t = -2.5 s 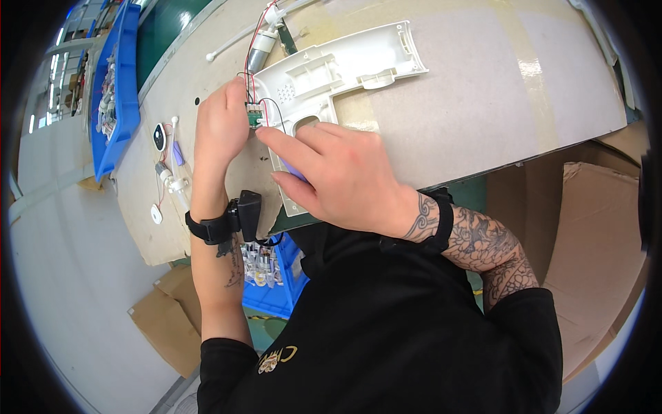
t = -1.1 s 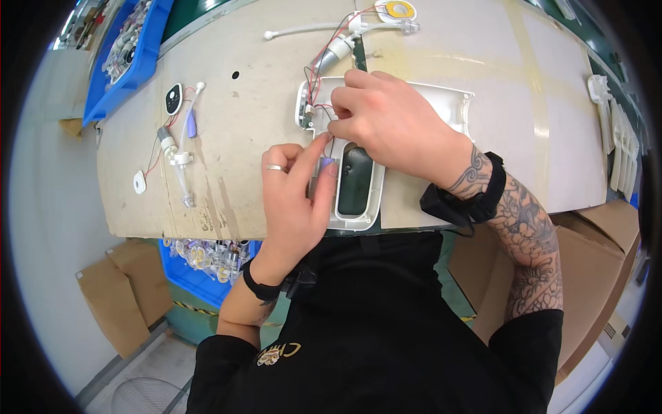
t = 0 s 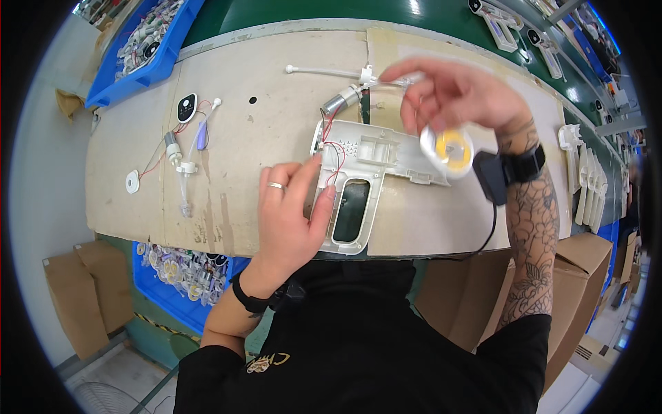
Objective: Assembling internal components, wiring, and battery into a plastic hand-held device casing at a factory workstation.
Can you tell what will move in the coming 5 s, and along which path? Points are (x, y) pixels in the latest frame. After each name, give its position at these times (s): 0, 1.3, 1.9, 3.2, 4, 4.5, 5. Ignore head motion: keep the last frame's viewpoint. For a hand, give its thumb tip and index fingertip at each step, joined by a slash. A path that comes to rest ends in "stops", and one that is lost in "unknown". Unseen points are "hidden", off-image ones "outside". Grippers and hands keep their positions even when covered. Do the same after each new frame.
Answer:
white gun-shaped casing half: (362, 166) (377, 168) (363, 167) (353, 164) (347, 167) (353, 169) (375, 170)
wired pump, battery and nozzle assembly: (341, 101) (345, 101) (346, 102) (353, 103) (351, 102) (355, 103) (349, 102)
left hand: (326, 191)/(320, 155) (358, 183)/(366, 167) (338, 153)/(331, 122) (312, 137)/(316, 109) (308, 133)/(310, 112) (311, 141)/(317, 108) (354, 199)/(368, 162)
right hand: (426, 116)/(391, 90) (426, 169)/(413, 168) (399, 184)/(393, 168) (365, 190)/(372, 167) (365, 190)/(370, 165) (368, 192)/(368, 168) (430, 190)/(416, 177)

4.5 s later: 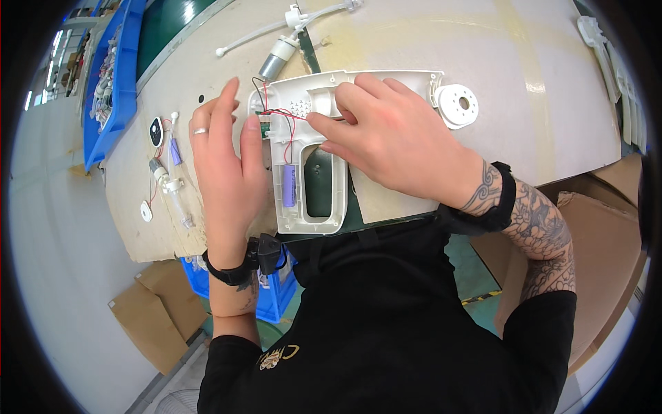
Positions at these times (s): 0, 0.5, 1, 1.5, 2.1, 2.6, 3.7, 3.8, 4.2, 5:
white gun-shaped casing half: (308, 130) (335, 122) (338, 122) (339, 120) (342, 116) (343, 119) (325, 127) stops
wired pump, battery and nozzle assembly: (278, 58) (273, 60) (274, 60) (275, 60) (274, 60) (270, 63) (290, 50) (285, 50) (313, 66) (328, 103)
left hand: (249, 120)/(241, 84) (327, 162)/(322, 115) (330, 156)/(324, 123) (333, 155)/(327, 126) (337, 153)/(326, 125) (339, 154)/(330, 123) (245, 72)/(237, 56) (267, 59)/(259, 42) (308, 88)/(311, 48) (305, 109)/(298, 73)
right hand: (336, 151)/(325, 122) (416, 124)/(390, 113) (405, 116)/(384, 113) (405, 108)/(382, 112) (455, 123)/(433, 74) (410, 126)/(390, 102) (287, 17)/(301, 1) outside (427, 92)/(408, 63) (419, 139)/(399, 111)

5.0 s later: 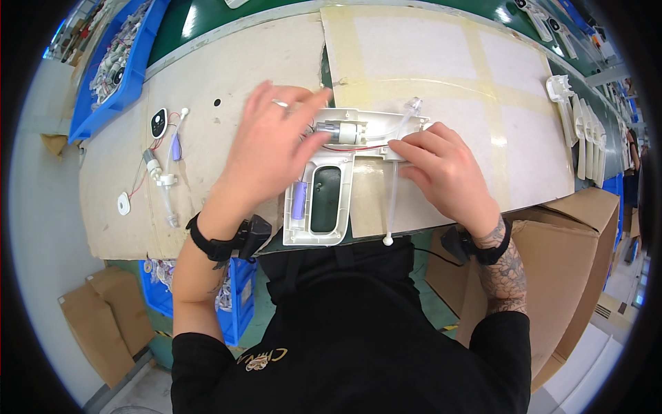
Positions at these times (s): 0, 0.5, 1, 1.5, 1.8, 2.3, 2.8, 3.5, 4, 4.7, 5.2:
white gun-shaped casing half: (336, 155) (337, 155) (338, 155) (357, 156) (317, 147) (315, 147) (310, 146) (310, 147) (316, 147) (343, 155) (333, 155)
wired pump, battery and nozzle assembly: (341, 132) (341, 133) (350, 137) (385, 149) (343, 137) (343, 135) (334, 137) (335, 138) (343, 137) (346, 137) (334, 134)
left hand: (322, 134)/(325, 102) (323, 162)/(306, 125) (324, 167)/(304, 122) (360, 129)/(356, 91) (403, 133)/(418, 112) (405, 140)/(426, 127) (413, 140)/(418, 126) (411, 138)/(417, 128) (410, 139)/(418, 130) (307, 163)/(310, 128) (307, 159)/(293, 125)
right hand: (407, 172)/(397, 148) (414, 169)/(403, 151) (414, 167)/(396, 152) (442, 164)/(446, 135) (436, 168)/(439, 132) (442, 136)/(437, 119) (429, 161)/(433, 121) (430, 162)/(436, 128) (428, 167)/(434, 132) (400, 187)/(408, 158) (342, 251)/(338, 217)

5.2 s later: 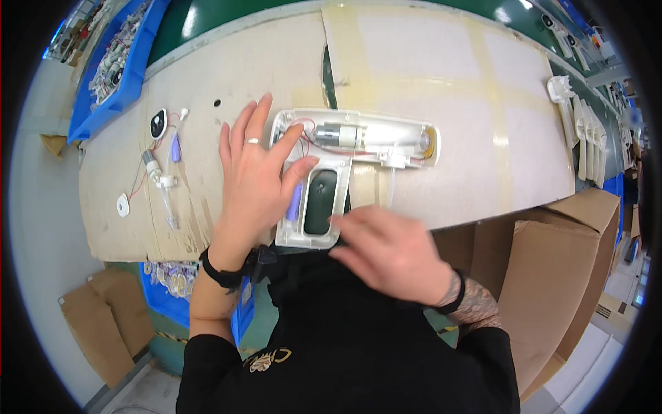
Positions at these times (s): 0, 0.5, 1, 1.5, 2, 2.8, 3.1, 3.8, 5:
white gun-shaped casing half: (336, 157) (364, 87) outside outside outside stops
wired pump, battery and nozzle assembly: (337, 136) (364, 66) outside outside outside stops
white gun-shaped casing half: (562, 103) (562, 103) (562, 103) (562, 103) (563, 96) (432, 74) (382, 87) (315, 144) (341, 140)
wired pump, battery and nozzle assembly: (151, 164) (151, 164) (151, 164) (151, 164) (151, 164) (156, 166) (156, 169) (162, 72) (378, 41)
left hand: (309, 161)/(295, 127) (246, 193)/(241, 178) (267, 195)/(263, 186) (269, 194)/(265, 187) (275, 190)/(272, 182) (154, 142)/(149, 117) (157, 145)/(167, 114) (116, 38)/(123, 3) (300, 22)/(310, 67)
right hand: (344, 254)/(340, 220) (394, 175)/(382, 160) (458, 29)/(454, 15) (461, 9)/outside (551, 101)/(561, 102) (467, 105)/(459, 72) (434, 136)/(429, 101) (297, 228)/(272, 189) (369, 46)/(363, 50)

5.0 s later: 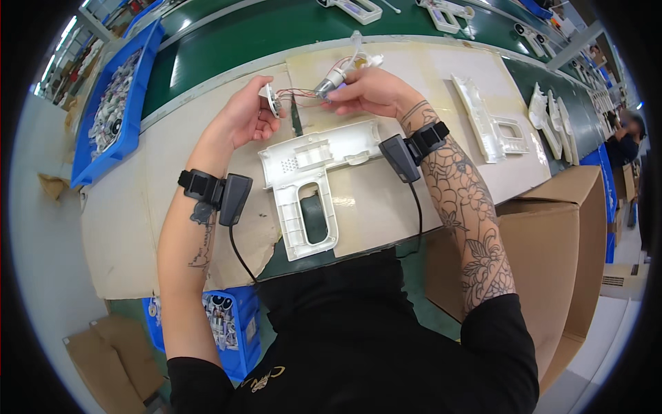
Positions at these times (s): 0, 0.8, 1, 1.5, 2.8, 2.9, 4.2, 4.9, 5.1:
white gun-shaped casing half: (308, 171) (308, 171) (308, 171) (304, 168) (303, 188) (302, 188) (313, 178) stops
wired pump, battery and nozzle assembly: (331, 82) (305, 104) (297, 108) (294, 123) (287, 128) (287, 129) (291, 127) stops
left hand: (267, 75)/(280, 113) (264, 127)/(255, 110) (259, 141)/(249, 116) (264, 175)/(247, 150) (299, 228)/(289, 212) (298, 228)/(289, 213) (310, 233)/(296, 199) (307, 97)/(301, 88) (314, 108)/(316, 104)
right hand: (326, 87)/(322, 91) (307, 109)/(306, 116) (305, 149)/(300, 149) (303, 215)/(296, 197) (306, 181)/(296, 180) (305, 181)/(297, 181) (335, 74)/(323, 62) (342, 94)/(331, 83) (341, 92)/(330, 83)

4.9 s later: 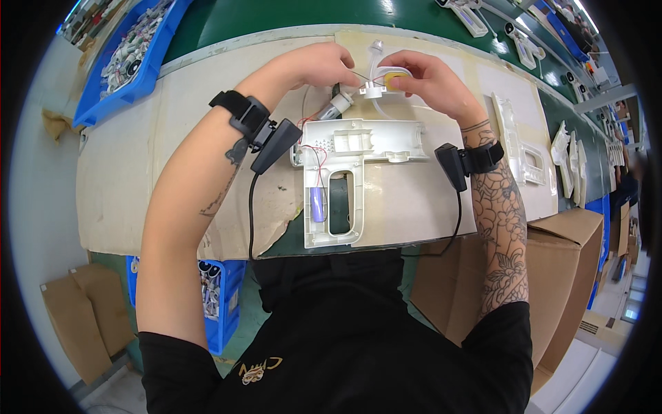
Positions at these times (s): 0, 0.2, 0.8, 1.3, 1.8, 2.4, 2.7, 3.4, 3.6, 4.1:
white gun-shaped casing half: (346, 160) (346, 160) (346, 160) (346, 160) (355, 160) (360, 159) (359, 161) (359, 161) (359, 160) (347, 161)
wired pump, battery and nozzle assembly: (336, 106) (337, 105) (321, 84) (317, 95) stops
left hand: (352, 75)/(346, 65) (358, 89)/(359, 85) (328, 46)/(323, 60) (296, 55)/(300, 69) (347, 167)/(364, 131) (348, 177)/(350, 160) (350, 182)/(350, 161) (347, 182)/(349, 162) (351, 182)/(350, 161) (338, 142)/(335, 116)
right hand: (391, 82)/(381, 67) (392, 80)/(381, 68) (414, 85)/(403, 71) (441, 155)/(421, 128) (401, 177)/(389, 159) (413, 152)/(392, 149) (415, 154)/(391, 152) (414, 153)/(392, 153) (412, 155)/(394, 151) (323, 66)/(311, 51)

